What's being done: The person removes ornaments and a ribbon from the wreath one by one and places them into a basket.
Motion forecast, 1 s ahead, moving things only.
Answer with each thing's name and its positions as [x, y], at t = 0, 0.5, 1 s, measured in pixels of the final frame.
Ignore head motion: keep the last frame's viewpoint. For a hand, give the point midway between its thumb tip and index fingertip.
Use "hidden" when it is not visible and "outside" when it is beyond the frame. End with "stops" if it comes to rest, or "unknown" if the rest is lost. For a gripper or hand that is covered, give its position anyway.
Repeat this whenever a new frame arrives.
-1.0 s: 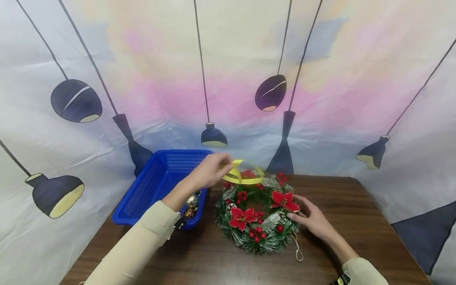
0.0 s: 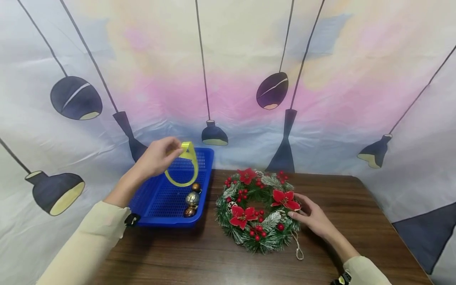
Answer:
yellow ribbon: [182, 164] [186, 185] [188, 198]
left hand: [176, 150] [179, 178] [184, 192]

